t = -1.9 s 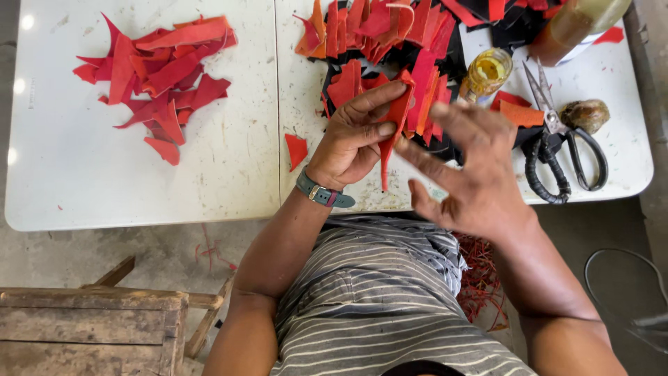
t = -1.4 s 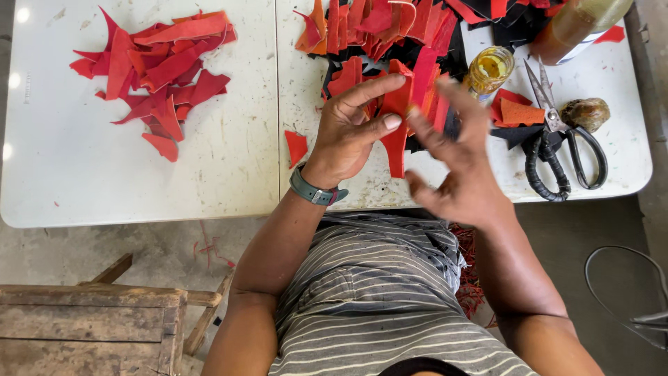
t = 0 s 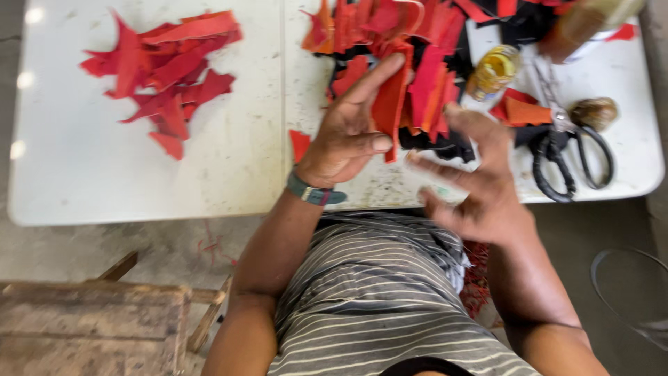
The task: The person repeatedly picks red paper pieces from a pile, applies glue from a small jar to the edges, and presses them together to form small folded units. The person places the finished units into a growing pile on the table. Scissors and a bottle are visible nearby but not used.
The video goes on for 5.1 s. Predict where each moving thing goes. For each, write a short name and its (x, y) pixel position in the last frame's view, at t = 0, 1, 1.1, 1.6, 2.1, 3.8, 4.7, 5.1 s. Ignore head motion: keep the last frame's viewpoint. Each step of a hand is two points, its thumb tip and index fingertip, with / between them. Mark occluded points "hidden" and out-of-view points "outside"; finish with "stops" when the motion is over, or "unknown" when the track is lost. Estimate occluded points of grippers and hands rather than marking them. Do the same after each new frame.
long orange-red paper piece: (390, 99) (405, 96) (404, 96) (409, 113) (407, 105) hidden hidden hidden
small red triangular scrap: (300, 143) (300, 143) (300, 143) (300, 143) (300, 143) (300, 143) (493, 110) hidden
left hand: (386, 147)/(390, 66) (396, 128)/(401, 82) (395, 130)/(403, 83) (390, 150)/(407, 96) (393, 140)/(409, 78) (276, 49)/(277, 37) (342, 152)/(337, 131) unknown
right hand: (427, 185)/(427, 154) (439, 192)/(440, 129) (420, 204)/(413, 150) (429, 160)/(428, 112) (429, 201)/(413, 163) (462, 159)/(477, 130) (484, 128)/(529, 95) (528, 111)/(618, 63)

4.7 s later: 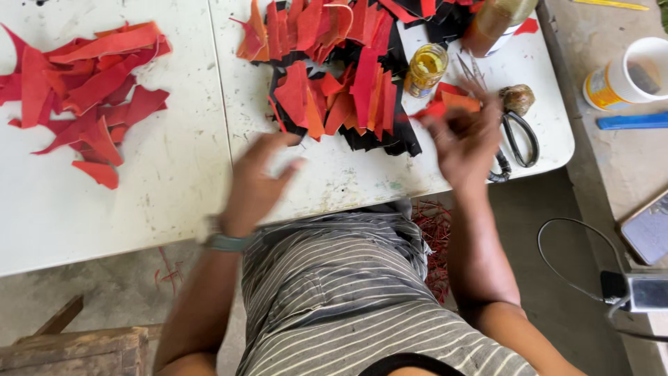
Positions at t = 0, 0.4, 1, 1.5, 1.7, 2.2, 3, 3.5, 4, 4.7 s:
crimson pointed paper piece: (145, 103) (145, 103) (145, 103) (205, 110) (217, 101) (213, 98) (307, 107) (315, 117) (324, 123) (313, 114)
bunch of red paper cutouts: (73, 73) (82, 71) (89, 69) stops
right hand: (424, 126)/(458, 93) (460, 107)/(525, 60) (447, 123)/(481, 85) (447, 96)/(449, 55) (437, 104)/(427, 64) (455, 107)/(450, 65) (355, 118)/(385, 57) (393, 160)/(376, 115) (370, 148)/(368, 92) (346, 182)/(340, 140)

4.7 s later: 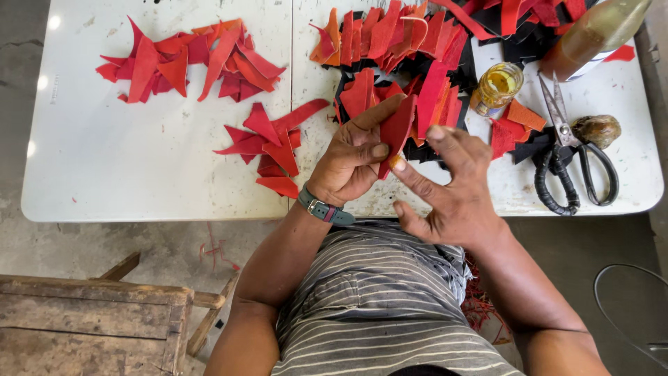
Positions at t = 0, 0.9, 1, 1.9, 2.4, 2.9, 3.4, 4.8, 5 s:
crimson pointed paper piece: (397, 129) (395, 129) (387, 128) (399, 119) (397, 132) (395, 139) (337, 38) (371, 28) (371, 28)
long red paper strip: (300, 114) (300, 114) (300, 114) (300, 114) (300, 114) (300, 114) (300, 114) (303, 72) (325, 73)
left hand: (382, 149)/(399, 99) (380, 147)/(386, 114) (376, 147)/(379, 117) (387, 143)/(393, 106) (382, 153)/(393, 115) (383, 160)/(395, 123) (327, 47)/(321, 35) (300, 64)/(299, 58) (321, 61)/(319, 57)
right hand: (399, 195)/(401, 152) (440, 147)/(446, 121) (484, 115)/(492, 95) (413, 207)/(404, 165) (421, 168)/(413, 129) (426, 151)/(430, 95) (454, 191)/(464, 146) (511, 93)/(528, 55) (461, 97)/(488, 47)

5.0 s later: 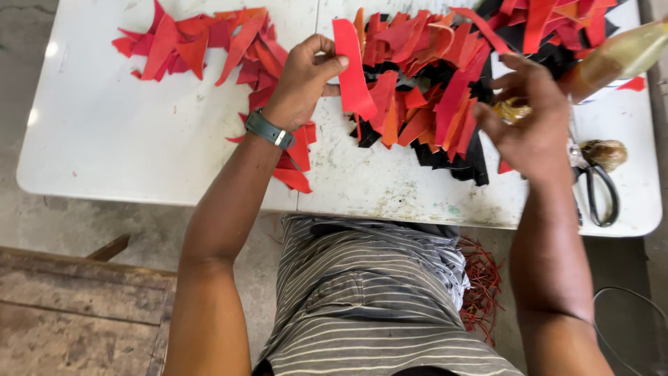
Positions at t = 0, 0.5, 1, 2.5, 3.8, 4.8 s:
long red paper strip: (353, 71) (424, 117) (406, 119) (334, 33) (445, 155) (414, 150)
left hand: (345, 59)/(344, 56) (395, 132)/(384, 118) (393, 127)/(390, 107) (335, 26)/(330, 18) (429, 155)/(428, 144) (402, 147)/(400, 126)
right hand: (480, 109)/(512, 63) (445, 107)/(485, 49) (467, 131)/(497, 85) (442, 178)/(459, 150) (469, 207)/(505, 160) (475, 195)/(523, 149)

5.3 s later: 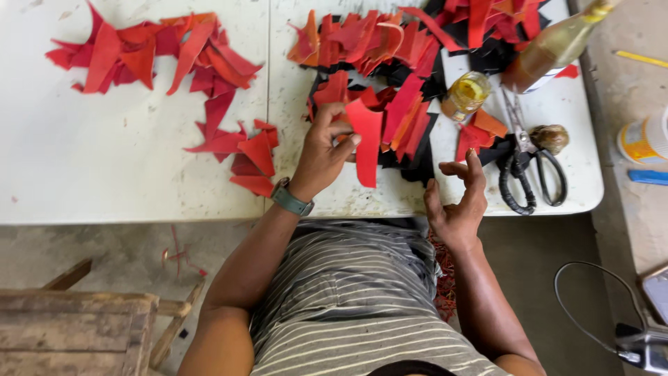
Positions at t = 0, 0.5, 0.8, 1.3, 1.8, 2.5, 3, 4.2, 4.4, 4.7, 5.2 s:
long red paper strip: (365, 140) (360, 138) (360, 138) (356, 141) (383, 155) (378, 157) (364, 126) (384, 124) (383, 126) (380, 121) (378, 112)
left hand: (359, 137)/(348, 109) (356, 142)/(355, 114) (357, 148)/(362, 123) (352, 148)/(353, 121) (373, 154)/(384, 117) (369, 151)/(381, 114) (362, 133)/(363, 107) (371, 148)/(378, 104) (371, 150)/(379, 108) (369, 149)/(376, 101) (368, 152)/(375, 89)
right hand: (435, 182)/(473, 151) (475, 127)/(484, 91) (469, 139)/(468, 98) (492, 148)/(489, 115) (418, 194)/(416, 141) (404, 196)/(400, 156) (457, 145)/(462, 113) (404, 198)/(404, 147) (401, 182)/(402, 131) (396, 194)/(391, 156) (383, 211)/(377, 172)

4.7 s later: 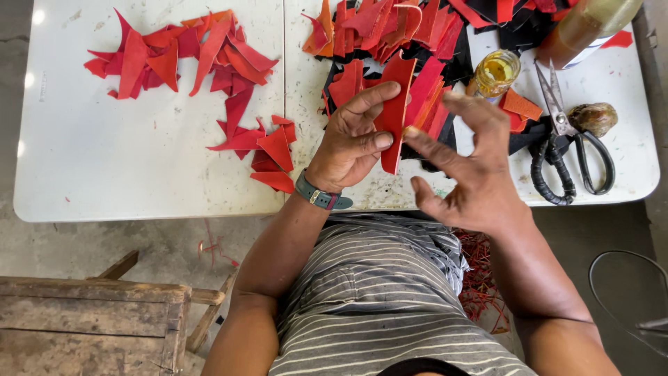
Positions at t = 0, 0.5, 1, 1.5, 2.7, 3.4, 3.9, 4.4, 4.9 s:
long red paper strip: (395, 110) (391, 100) (391, 111) (359, 112) (310, 23) (309, 30) stops
red triangular paper piece: (276, 147) (276, 147) (276, 147) (276, 147) (276, 147) (274, 138) (338, 109) (413, 120) (409, 126)
left hand: (386, 140)/(393, 88) (384, 143)/(391, 76) (382, 152)/(392, 87) (355, 119)/(352, 84) (292, 35)/(304, 26) (287, 149)/(275, 132) (347, 112)/(354, 90) (400, 134)/(414, 91) (397, 138)/(413, 98)
right hand: (416, 185)/(409, 146) (403, 204)/(394, 163) (408, 194)/(400, 159) (408, 221)/(397, 193) (454, 183)/(465, 146) (512, 111)/(515, 70) (526, 118)/(518, 72) (458, 186)/(452, 119) (440, 175)/(436, 123)

